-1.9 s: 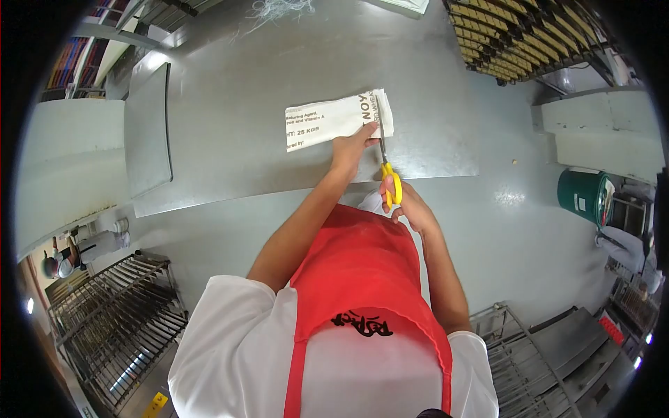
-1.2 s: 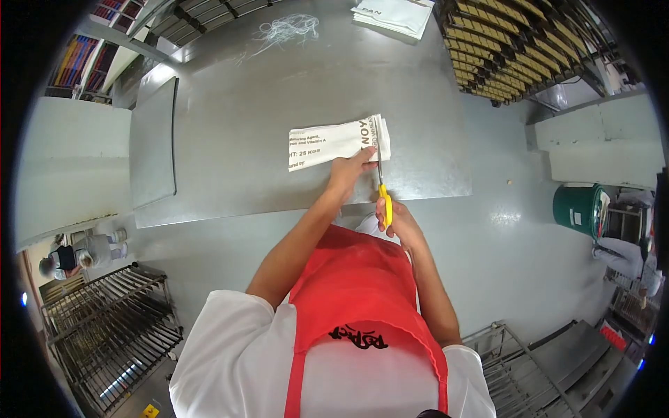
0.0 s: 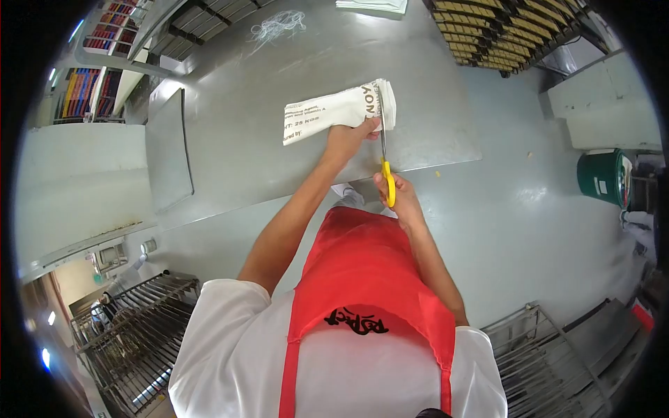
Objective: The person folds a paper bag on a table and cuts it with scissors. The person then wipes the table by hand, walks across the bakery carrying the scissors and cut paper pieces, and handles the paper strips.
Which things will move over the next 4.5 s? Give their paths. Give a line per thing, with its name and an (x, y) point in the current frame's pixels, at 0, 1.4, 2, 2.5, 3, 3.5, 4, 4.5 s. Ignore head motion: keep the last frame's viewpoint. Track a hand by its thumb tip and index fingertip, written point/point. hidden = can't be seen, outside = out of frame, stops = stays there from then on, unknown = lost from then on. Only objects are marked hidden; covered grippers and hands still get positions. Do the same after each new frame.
white printed folded flour sack piece: (340, 110) (346, 110) (349, 110) (350, 110) (342, 108) (344, 100) (350, 99) (353, 95)
yellow-handled scissors: (385, 158) (388, 170) (391, 174) (392, 171) (386, 174) (391, 169) (389, 164) (392, 152)
left hand: (377, 120)/(375, 111) (385, 131)/(382, 116) (390, 135)/(389, 118) (390, 137)/(389, 121) (383, 127)/(381, 115) (386, 123)/(385, 111) stops
right hand: (376, 174)/(377, 187) (381, 187)/(387, 206) (378, 189)/(386, 207) (380, 186)/(386, 207) (380, 190)/(383, 211) (385, 185)/(387, 202) (381, 176)/(384, 196) (384, 165)/(386, 188)

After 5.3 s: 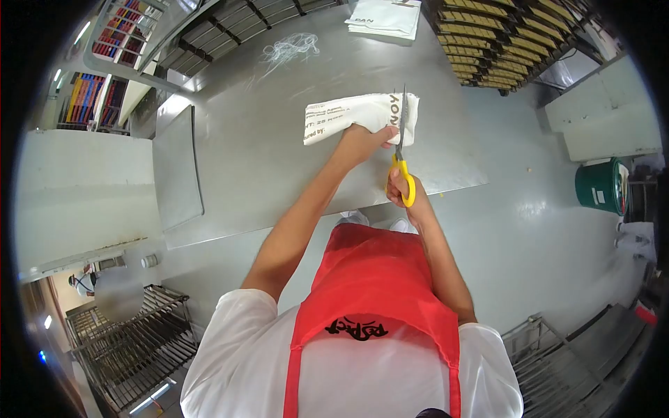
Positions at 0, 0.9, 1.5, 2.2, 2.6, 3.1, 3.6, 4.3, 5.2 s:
white printed folded flour sack piece: (361, 113) (298, 107) (317, 135) (351, 162) (354, 166) (344, 154) (373, 149) (379, 153) (380, 152)
yellow-handled scissors: (399, 155) (371, 175) (426, 174) (416, 176) (406, 172) (398, 166) (428, 90) (396, 124) (381, 197)
left hand: (393, 131)/(391, 125) (325, 101)/(327, 99) (283, 142)/(267, 141) (360, 189)/(364, 173) (372, 148)/(378, 129) (364, 142)/(365, 140) (346, 139)/(348, 145) (346, 152)/(351, 151) (343, 148)/(344, 150)
right hand: (393, 167)/(398, 187) (384, 187)/(384, 205) (420, 191)/(420, 203) (395, 194)/(399, 196) (382, 191)/(390, 195) (370, 188)/(383, 180) (412, 114)/(431, 116) (397, 143)/(410, 146) (391, 215)/(393, 230)

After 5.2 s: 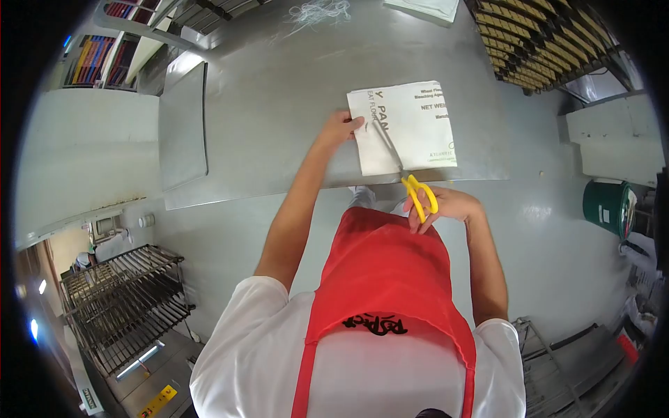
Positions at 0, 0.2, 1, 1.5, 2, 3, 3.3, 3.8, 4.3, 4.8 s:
white printed folded flour sack piece: (403, 126) (402, 126) (402, 125) (402, 123) (399, 121) (394, 114) (395, 113) (394, 112) stops
yellow-handled scissors: (403, 175) (400, 172) (386, 150) (374, 131) (369, 125) (364, 114) (364, 114) (364, 109) (361, 106) (361, 102)
left hand: (365, 118)/(365, 120) (363, 116)/(364, 117) (362, 114)/(360, 114) (365, 114)/(365, 120) (363, 109)/(363, 114) (359, 101)/(357, 108) (360, 100)/(359, 107) (361, 101)/(360, 107) (357, 91)/(355, 103) (359, 96)/(359, 103)
right hand: (412, 195)/(410, 210) (418, 182)/(403, 213) (403, 145)/(384, 186) (384, 125)/(371, 163) (381, 119)/(369, 159) (368, 118)/(367, 149) (369, 119)/(367, 146) (372, 114)/(368, 141) (369, 112)/(360, 139) (370, 103)/(361, 134)

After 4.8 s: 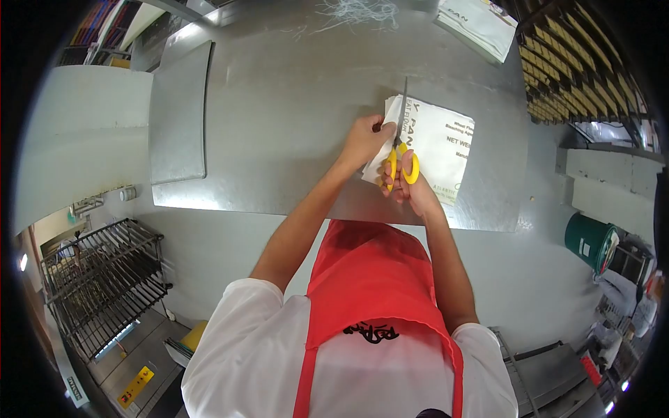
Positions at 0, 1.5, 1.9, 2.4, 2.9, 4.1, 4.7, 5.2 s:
white printed folded flour sack piece: (421, 147) (362, 148) (361, 146) (431, 215) (405, 243) (439, 267) (444, 270) (439, 246)
yellow-handled scissors: (398, 141) (452, 215) (448, 237) (481, 189) (493, 216) (540, 255) (562, 262) (481, 313)
left hand: (392, 126)/(388, 132) (393, 151)/(411, 140) (395, 159)/(411, 141) (447, 221)/(454, 196) (419, 207)/(418, 176) (407, 252)/(418, 217) (463, 272)/(464, 230) (459, 236)/(460, 199)
right hand: (409, 148)/(390, 175) (465, 238)/(446, 247) (445, 257)/(437, 265) (430, 229)/(448, 200) (446, 260)/(459, 234) (495, 308)/(474, 266) (506, 292)/(522, 272) (489, 376)/(459, 322)

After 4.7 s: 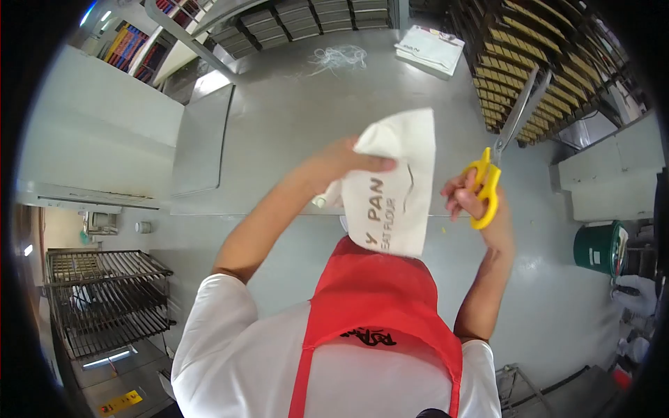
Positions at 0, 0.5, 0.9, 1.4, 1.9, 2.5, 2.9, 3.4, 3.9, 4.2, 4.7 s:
white printed folded flour sack piece: (387, 183) (375, 160) (374, 160) (380, 165) (387, 162) (382, 162) (381, 166) (376, 163) (354, 139) (337, 130) (357, 148)
yellow-handled scissors: (497, 153) (442, 231) (426, 219) (415, 185) (416, 179) (407, 186) (402, 187) (396, 184) (414, 199) (437, 166) (431, 146)
left hand: (396, 170)/(398, 154) (379, 136)/(384, 126) (384, 140)/(385, 132) (391, 154)/(389, 144) (404, 151)/(393, 144) (395, 152)/(381, 150) (394, 156)/(385, 154) (392, 156)/(383, 154) (362, 126)/(357, 126) (333, 115)/(334, 116) (339, 154)/(345, 135)
right hand: (455, 199)/(467, 181) (471, 294)/(430, 265) (441, 274)/(416, 257) (435, 222)/(402, 229) (422, 209)/(404, 221) (407, 219)/(406, 228) (415, 218)/(402, 226) (400, 211)/(403, 221) (422, 221)/(422, 220) (436, 185)/(445, 183) (370, 149)/(368, 147)

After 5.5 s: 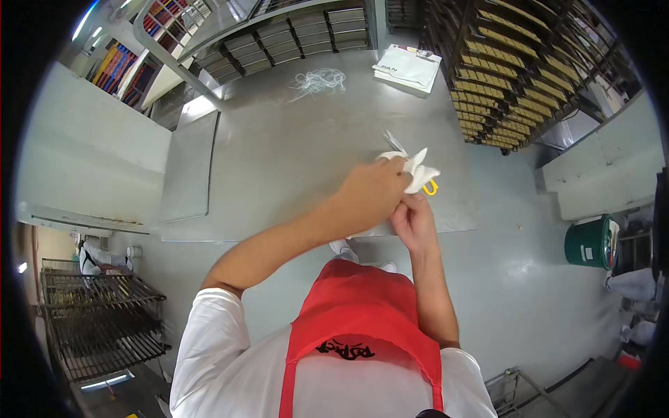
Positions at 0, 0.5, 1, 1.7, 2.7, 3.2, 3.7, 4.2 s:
white printed folded flour sack piece: (411, 173) (417, 202) (416, 207) (394, 191) (247, 219) (238, 241) (233, 249) (237, 252)
left hand: (402, 195)/(404, 182) (393, 156)/(392, 173) (380, 202)/(395, 215) (363, 176)/(376, 183) (245, 267)/(238, 255) (227, 283)/(224, 279) (219, 298)/(219, 292) (193, 241)/(204, 231)
right hand: (404, 189)/(398, 181) (445, 179)/(411, 158) (463, 194)/(366, 187) (415, 81)/(416, 73) (259, 187)/(247, 187) (252, 202)/(239, 202) (248, 207)/(238, 205) (228, 228)/(223, 217)

